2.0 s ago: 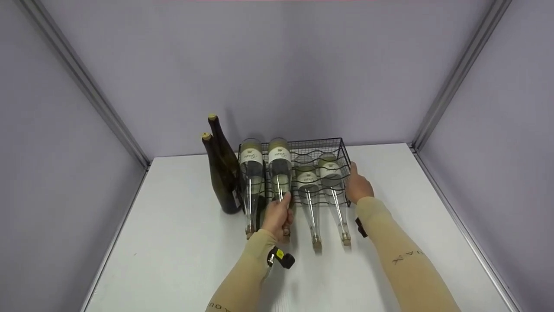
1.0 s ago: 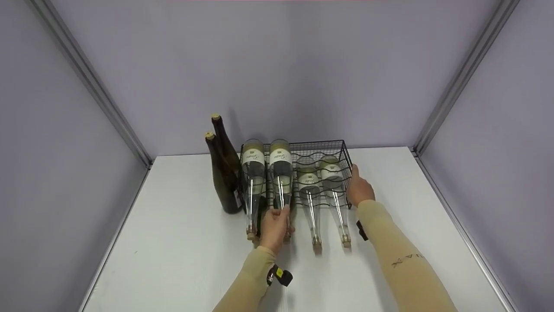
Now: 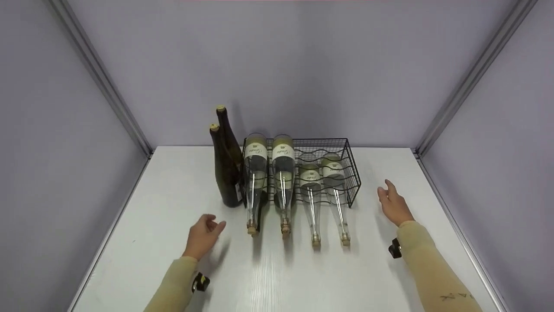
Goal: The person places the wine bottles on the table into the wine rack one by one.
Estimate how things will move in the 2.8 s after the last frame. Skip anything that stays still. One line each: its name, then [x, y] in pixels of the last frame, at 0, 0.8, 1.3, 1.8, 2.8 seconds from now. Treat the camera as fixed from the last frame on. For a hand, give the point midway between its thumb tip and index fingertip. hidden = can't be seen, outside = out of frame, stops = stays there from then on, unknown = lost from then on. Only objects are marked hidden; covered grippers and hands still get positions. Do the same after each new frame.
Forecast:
dark green wine bottle: [226, 172] [226, 172] [225, 175] [212, 185] hidden
left hand: [219, 220] [221, 181] [231, 183] [217, 193] unknown
right hand: [382, 183] [374, 195] [373, 197] [378, 192] unknown

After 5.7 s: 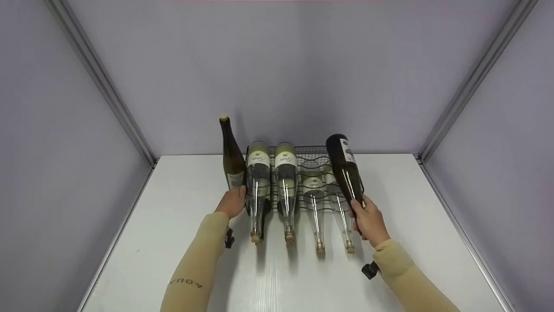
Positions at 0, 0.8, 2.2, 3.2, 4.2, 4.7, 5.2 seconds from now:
dark green wine bottle: [234, 162] [234, 162] [234, 162] [231, 169] [213, 207] [215, 208] [234, 188]
left hand: [244, 192] [244, 193] [230, 175] [227, 142] [219, 200] [220, 200] [234, 189]
right hand: [351, 196] [355, 197] [381, 192] [381, 201] [383, 205] [393, 194] [388, 170]

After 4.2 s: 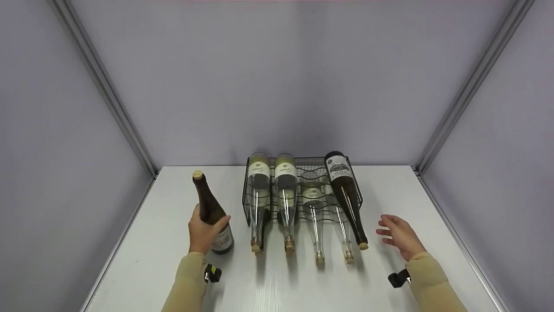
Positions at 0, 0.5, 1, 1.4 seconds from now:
dark green wine bottle: [214, 217] [216, 217] [235, 197] hidden
left hand: [220, 210] [221, 210] [235, 198] unknown
right hand: [382, 216] [391, 204] [385, 180] unknown

